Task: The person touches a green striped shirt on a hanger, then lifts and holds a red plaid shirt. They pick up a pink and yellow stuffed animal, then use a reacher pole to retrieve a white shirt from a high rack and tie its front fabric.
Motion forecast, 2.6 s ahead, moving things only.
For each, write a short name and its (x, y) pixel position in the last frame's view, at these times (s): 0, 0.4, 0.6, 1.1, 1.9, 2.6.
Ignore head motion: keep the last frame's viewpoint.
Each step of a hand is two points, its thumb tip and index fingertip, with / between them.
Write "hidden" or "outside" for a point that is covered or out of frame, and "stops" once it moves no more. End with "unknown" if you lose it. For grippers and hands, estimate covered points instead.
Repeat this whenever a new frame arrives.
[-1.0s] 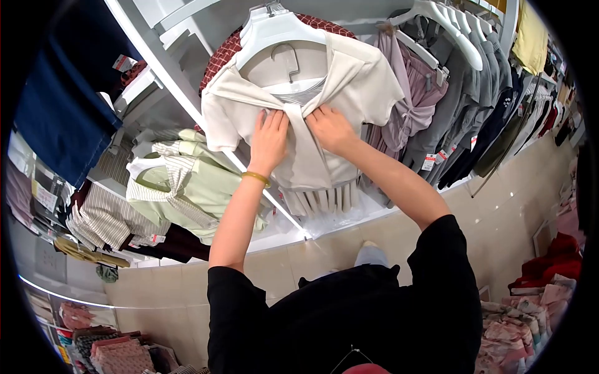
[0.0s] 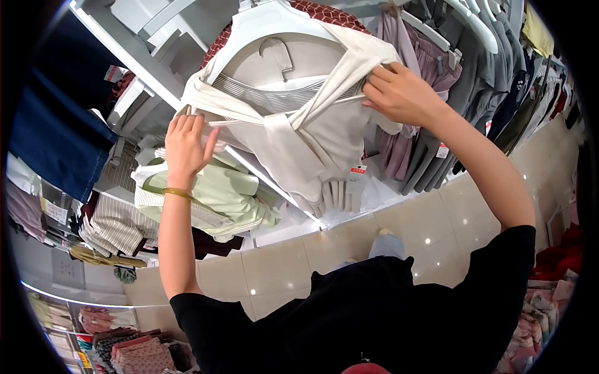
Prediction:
cream tie-front shirt: (285, 129) (279, 114) (278, 111) (279, 106) (304, 118) (301, 128)
left hand: (213, 127)/(203, 122) (184, 110)/(180, 110) (179, 106)/(177, 85) (183, 82)/(179, 87) (275, 157)/(263, 145) (298, 176)/(306, 185)
right hand: (369, 103)/(379, 94) (380, 91)/(388, 84) (386, 87)/(390, 83) (393, 84)/(392, 78) (368, 140)/(378, 117) (360, 170)/(358, 170)

